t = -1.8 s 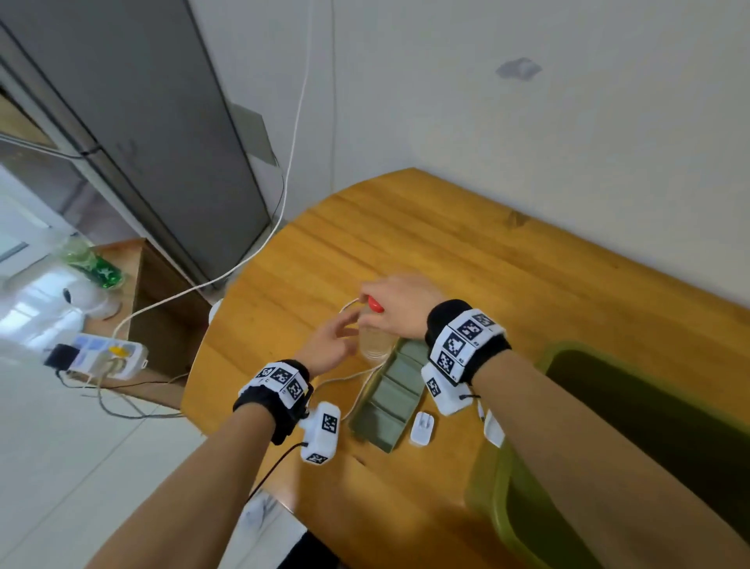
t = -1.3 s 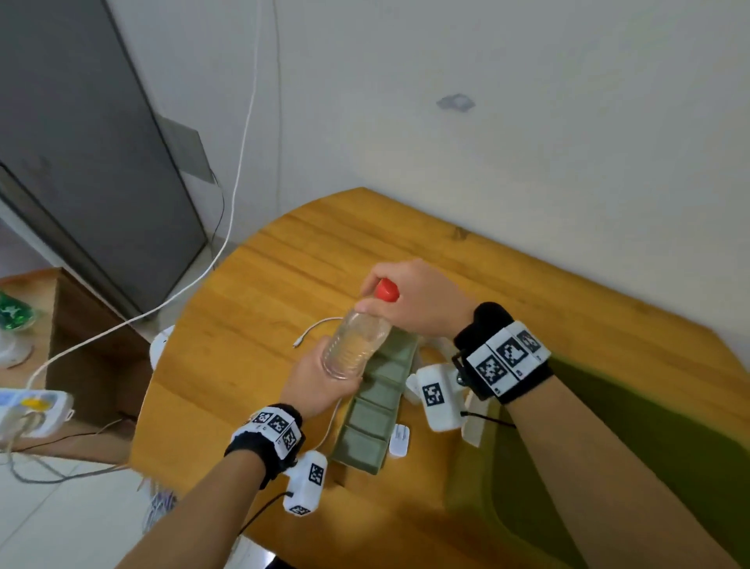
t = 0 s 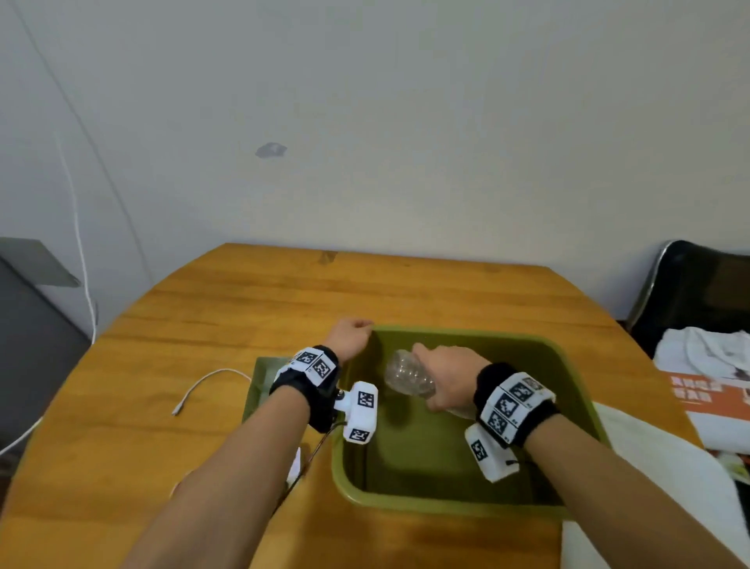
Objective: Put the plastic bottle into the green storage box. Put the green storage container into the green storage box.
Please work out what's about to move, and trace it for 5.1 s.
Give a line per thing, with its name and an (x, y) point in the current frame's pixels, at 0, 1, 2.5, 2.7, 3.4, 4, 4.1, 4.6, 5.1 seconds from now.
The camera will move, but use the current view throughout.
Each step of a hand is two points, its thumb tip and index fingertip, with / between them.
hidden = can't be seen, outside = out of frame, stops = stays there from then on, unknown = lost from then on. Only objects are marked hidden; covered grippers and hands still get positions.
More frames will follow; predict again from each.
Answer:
clear plastic bottle with red cap: (420, 378) (438, 398) (421, 478) stops
pale green divided container: (265, 387) (265, 387) (251, 406) (234, 413) (361, 321) (430, 410) (422, 417) (409, 439) (414, 440)
left hand: (369, 330)/(375, 327) (362, 335)/(375, 328) (197, 439)/(200, 447) (196, 432)/(196, 440) (323, 340)/(335, 348) (362, 330)/(379, 331) (365, 328)/(381, 331) (362, 328)/(381, 328) (349, 338)/(359, 332)
right hand: (428, 407)/(419, 367) (404, 402)/(386, 383) (240, 428)/(261, 413) (220, 411)/(245, 407) (375, 352)/(365, 304) (454, 441)/(437, 402) (447, 447)/(429, 409) (418, 468)/(415, 431) (402, 389)/(405, 387)

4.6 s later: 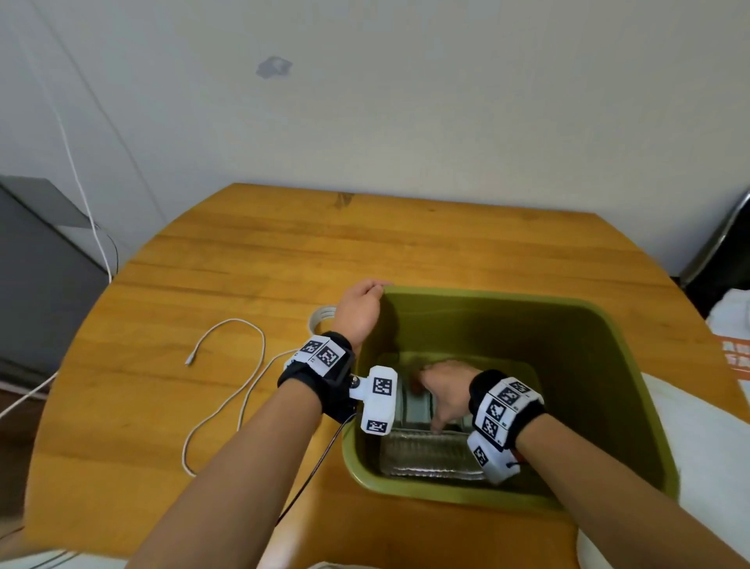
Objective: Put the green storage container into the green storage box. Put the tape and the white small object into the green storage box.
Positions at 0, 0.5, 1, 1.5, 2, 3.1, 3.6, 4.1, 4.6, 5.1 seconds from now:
roll of clear tape: (322, 320) (322, 320) (322, 320) (322, 320) (262, 252) hidden (537, 369) (533, 372) stops
white charger block: (300, 362) (300, 362) (300, 362) (283, 329) (260, 287) (492, 364) (484, 372) (489, 375) stops
small white plug adapter: hidden hidden (309, 418) (309, 418) (309, 418) (309, 418) (309, 418) (309, 418) (309, 418) (353, 398)
left hand: (376, 286)/(397, 286) (361, 297)/(373, 290) (238, 365)/(255, 365) (210, 362)/(225, 358) (243, 332)/(259, 330) (372, 308)/(385, 281) (371, 308)/(383, 282) (373, 307)/(384, 281) (223, 347)/(239, 343) (194, 380)/(212, 373)
right hand: (432, 435)/(431, 395) (418, 356)/(422, 354) (268, 335)/(288, 317) (300, 357)/(303, 348) (263, 297)/(251, 280) (495, 357)/(503, 360) (489, 375)/(498, 383) (452, 337)/(466, 349) (264, 380)/(277, 367) (285, 412)/(284, 386)

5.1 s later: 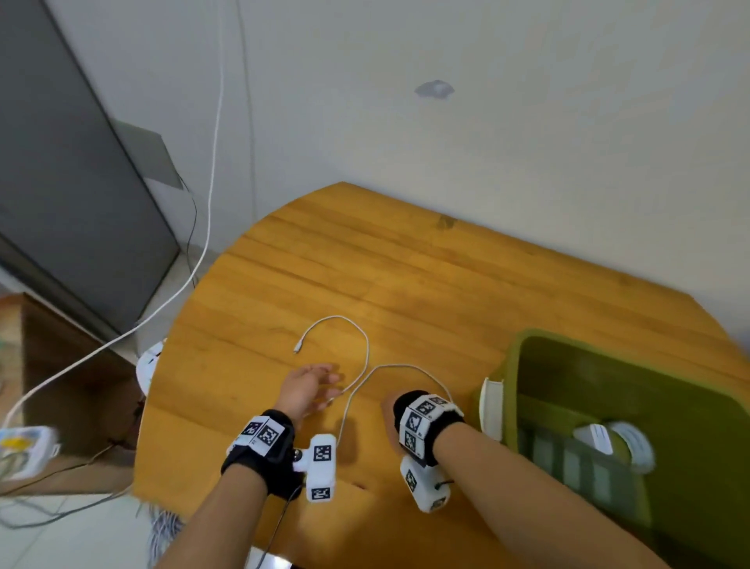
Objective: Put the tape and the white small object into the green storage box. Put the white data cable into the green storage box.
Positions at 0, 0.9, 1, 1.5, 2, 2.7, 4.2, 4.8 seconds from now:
small white plug adapter: (463, 428) (566, 412) (562, 413) (540, 418) (545, 417) (551, 415) stops
white data cable: (357, 379) (357, 379) (357, 379) (357, 379) (377, 363) (349, 390) (566, 382) (493, 440)
left hand: (323, 373)/(335, 370) (534, 350)/(527, 348) (527, 354)/(527, 350) (529, 353)/(519, 349) (384, 353)/(390, 354) (348, 397)/(340, 393) (540, 342)/(529, 331) (528, 345)/(533, 335)
right hand: (401, 427)/(394, 398) (569, 407)/(581, 411) (558, 414)/(566, 412) (544, 404)/(557, 410) (425, 343)/(422, 340) (353, 388)/(359, 382) (601, 395)/(615, 408) (520, 454)/(513, 423)

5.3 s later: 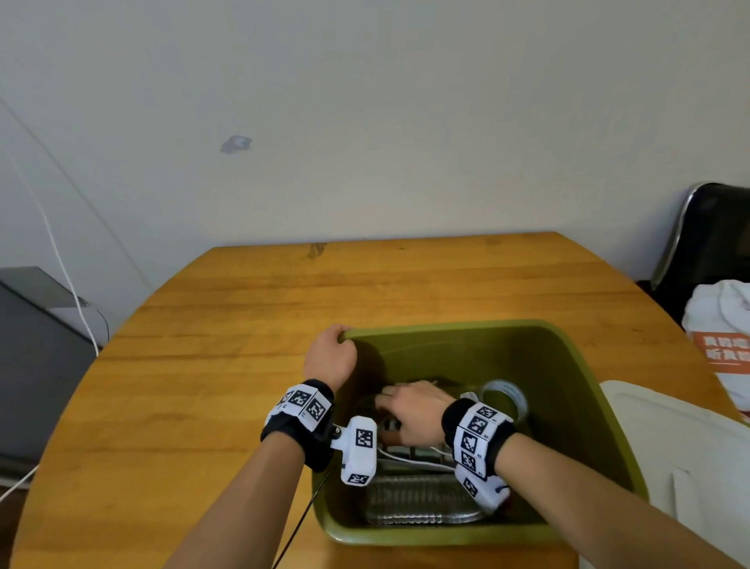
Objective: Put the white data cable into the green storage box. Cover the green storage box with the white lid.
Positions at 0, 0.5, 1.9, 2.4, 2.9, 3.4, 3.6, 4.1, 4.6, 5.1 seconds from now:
white data cable: (410, 458) (420, 435) (420, 435) (420, 435) (420, 435) (420, 435) (420, 435) hidden hidden hidden
white plastic box lid: (682, 487) (682, 487) (700, 544) (692, 535) (744, 498) (572, 362) (492, 387) (448, 420) (457, 420) (455, 420)
left hand: (344, 348)/(359, 335) (344, 345)/(357, 330) (400, 326)/(382, 317) (450, 317)/(438, 308) (440, 314)/(431, 305) (346, 321)/(348, 310) (271, 337)/(280, 323) (328, 409)/(332, 390) (348, 397)/(310, 396) (344, 396)/(322, 426)
right hand: (378, 433)/(377, 406) (453, 310)/(447, 314) (675, 484)/(710, 493) (685, 484)/(726, 479) (731, 431)/(746, 436) (569, 341)/(574, 311) (480, 384)/(475, 352) (430, 423)/(417, 397) (448, 425)/(437, 402) (568, 369)/(582, 351)

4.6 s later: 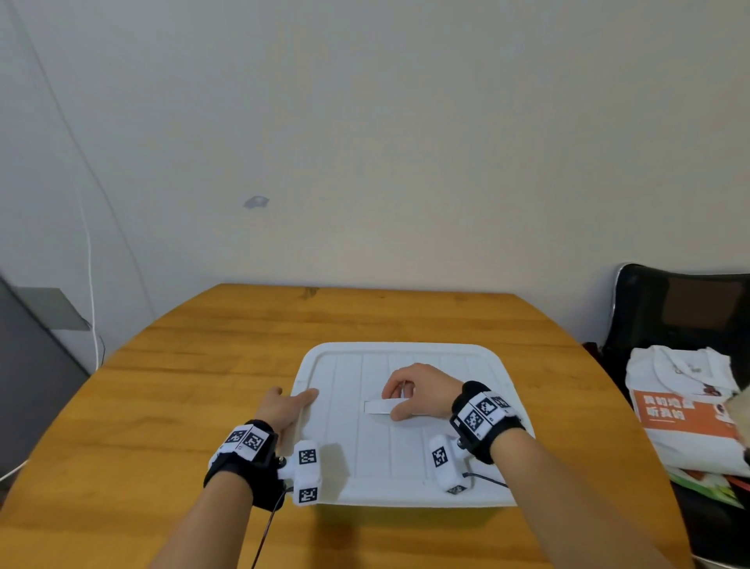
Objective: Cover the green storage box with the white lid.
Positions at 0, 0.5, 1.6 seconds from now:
left hand: (318, 391)/(288, 395) (315, 391)/(295, 416) (316, 395)/(306, 416)
right hand: (393, 414)/(387, 399) (491, 381)/(506, 372) (504, 390)/(517, 393)

